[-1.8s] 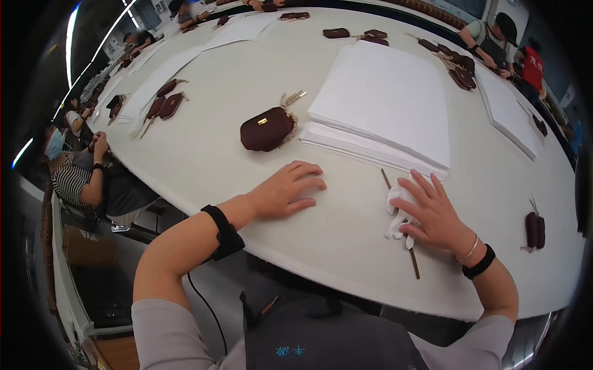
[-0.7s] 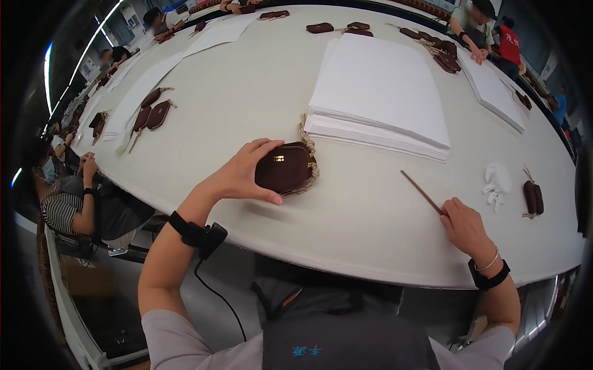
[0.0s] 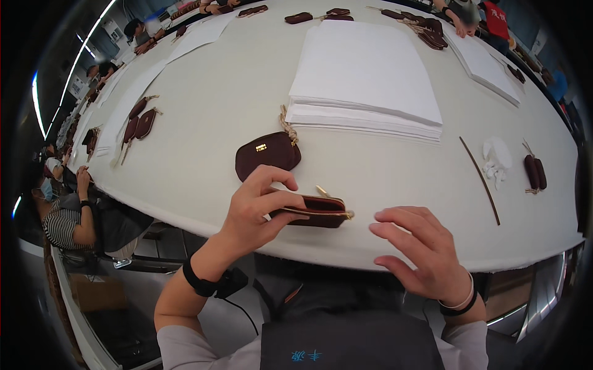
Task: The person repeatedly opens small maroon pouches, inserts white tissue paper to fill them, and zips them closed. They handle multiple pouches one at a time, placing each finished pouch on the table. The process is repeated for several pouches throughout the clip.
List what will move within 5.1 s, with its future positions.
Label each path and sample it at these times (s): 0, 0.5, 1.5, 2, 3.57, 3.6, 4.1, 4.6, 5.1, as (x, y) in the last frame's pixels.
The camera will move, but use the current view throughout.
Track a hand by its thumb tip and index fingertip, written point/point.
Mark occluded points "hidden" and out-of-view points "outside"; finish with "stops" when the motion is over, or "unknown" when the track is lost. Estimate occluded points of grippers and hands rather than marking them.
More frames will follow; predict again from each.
maroon zip pouch: (310, 212) (352, 226) (349, 236) (352, 239) (339, 257) (336, 262) (335, 304) (316, 323) (321, 328)
left hand: (298, 211)/(300, 204) (330, 240)/(338, 230) (331, 271)/(337, 253) (333, 263)/(339, 255) (329, 209)/(356, 221) (330, 212)/(352, 225) (333, 324)/(340, 302) (327, 347)/(315, 319) outside/(347, 356)
right hand: (380, 260)/(379, 228) (376, 237)/(371, 227) (358, 258)/(347, 242) (370, 264)/(372, 258) (337, 278)/(324, 253) (336, 280)/(322, 259) (359, 314)/(344, 307) outside/(363, 360) outside/(360, 369)

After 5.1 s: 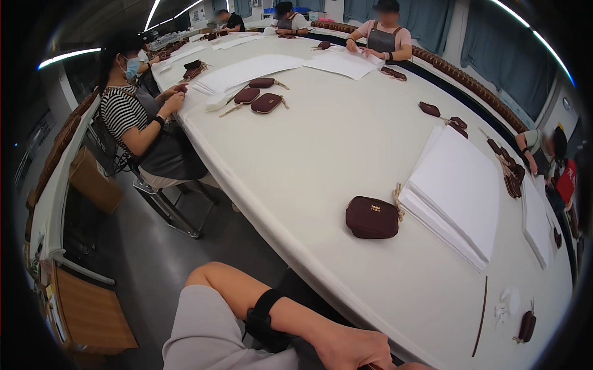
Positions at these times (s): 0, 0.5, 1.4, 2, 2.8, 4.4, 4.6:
maroon zip pouch: (367, 365) outside outside (404, 340) (403, 338) (401, 319) (397, 320)
left hand: outside outside outside (394, 336)/(407, 333) (398, 331)/(410, 329) (392, 331)/(407, 313) (388, 320)/(401, 306)
right hand: outside outside outside (445, 319)/(407, 319) (441, 313)/(417, 324) (410, 313)/(398, 304) (411, 312)/(390, 306)

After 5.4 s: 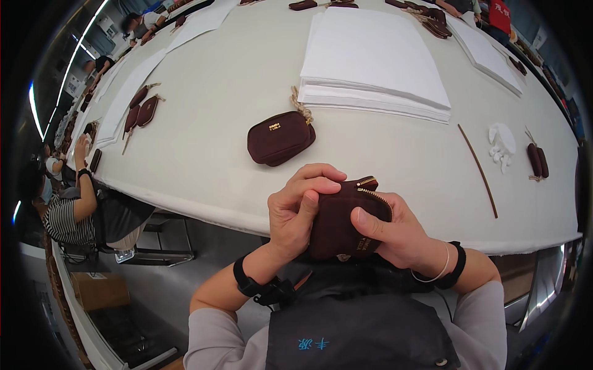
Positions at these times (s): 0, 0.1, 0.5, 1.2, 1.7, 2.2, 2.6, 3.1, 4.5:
maroon zip pouch: (347, 220) (346, 221) (357, 227) (366, 158) (381, 170) (376, 168) (376, 169) (373, 173) (368, 205)
left hand: (314, 195)/(338, 190) (313, 195)/(338, 194) (326, 199)/(352, 202) (351, 208)/(337, 143) (354, 204)/(359, 152) (341, 184)/(351, 155) (339, 185)/(350, 165) (340, 186)/(349, 170) (347, 145)/(385, 150)
right hand: (354, 210)/(332, 210) (353, 215)/(331, 212) (356, 215)/(339, 214) (408, 138)/(371, 132) (363, 189)/(355, 160) (364, 175)/(356, 156) (369, 172)/(357, 160) (369, 172)/(353, 161) (390, 182)/(367, 181)

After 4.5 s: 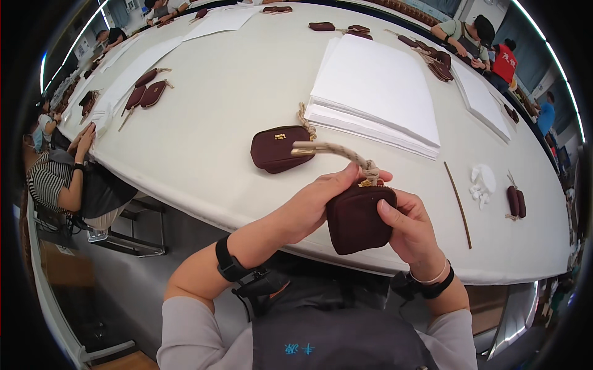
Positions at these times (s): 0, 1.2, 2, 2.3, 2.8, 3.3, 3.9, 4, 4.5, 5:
maroon zip pouch: (359, 219) (342, 254) (351, 210) (359, 213) (360, 211) (349, 198) (337, 208) (337, 208) (337, 208) (350, 222)
white tissue paper sheet: (378, 81) (378, 81) (378, 81) (378, 81) (378, 81) (380, 80) (377, 83) (378, 85) (375, 106) (380, 125)
left hand: (352, 162)/(381, 173) (360, 169)/(354, 220) (358, 182)/(369, 191) (359, 178)/(369, 189) (347, 195)/(349, 183) (348, 241)/(372, 198) (318, 235)/(326, 203) (320, 235)/(325, 202) (320, 229)/(327, 200) (338, 212)/(339, 188)
right hand: (383, 200)/(362, 197) (353, 259)/(323, 241) (378, 187)/(341, 187) (385, 179)/(348, 185) (370, 192)/(376, 199) (383, 122)/(384, 109) (385, 108)/(386, 105) (384, 102)/(385, 101) (409, 120)/(413, 131) (430, 191)/(428, 190)

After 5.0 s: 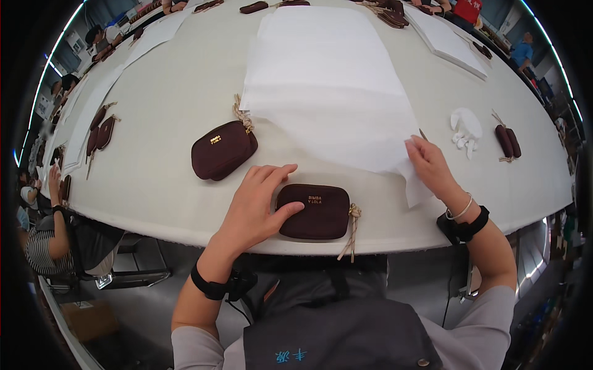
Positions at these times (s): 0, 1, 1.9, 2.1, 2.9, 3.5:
maroon zip pouch: (313, 211) (317, 263) (330, 296) (331, 291) (314, 295) (312, 294)
white tissue paper sheet: (329, 92) (264, 167) (277, 191) (294, 195) (306, 200) (280, 195)
left hand: (296, 204)/(290, 177) (301, 266)/(305, 264) (298, 289)/(310, 277) (306, 280)/(314, 275) (314, 290)/(311, 276) (302, 306)/(289, 275)
right hand: (403, 152)/(400, 151) (324, 204)/(326, 201) (328, 275)/(315, 278) (330, 280)/(319, 285) (333, 328)/(310, 304) (321, 318)/(301, 299)

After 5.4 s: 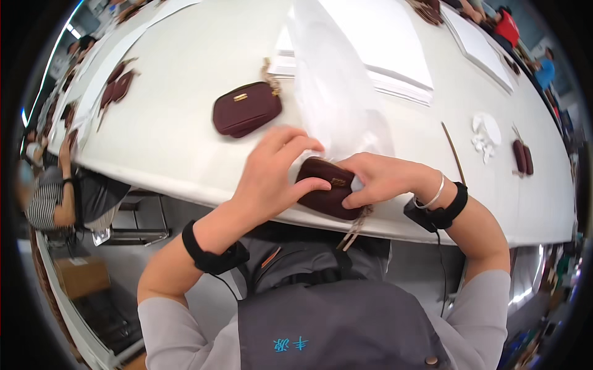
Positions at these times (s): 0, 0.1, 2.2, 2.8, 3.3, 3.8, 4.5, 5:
maroon zip pouch: (331, 188) (345, 205) (361, 212) (348, 212) (332, 199) (339, 160) (339, 159) (340, 214)
white tissue paper sheet: (335, 92) (333, 89) (361, 115) (356, 103) (365, 98) (374, 84) (418, 95) (348, 108)
left hand: (325, 181)/(319, 157) (341, 207)/(359, 172) (357, 218)/(359, 210) (333, 199)/(337, 188) (331, 179)/(334, 171) (327, 161)/(332, 142) (337, 175)/(333, 122) (334, 214)/(330, 174)
right hand: (354, 206)/(334, 190) (351, 214)/(337, 198) (382, 202)/(377, 198) (349, 177)/(344, 207) (338, 182)/(338, 205) (353, 143)/(333, 148) (351, 159)/(330, 159) (345, 209)/(357, 207)

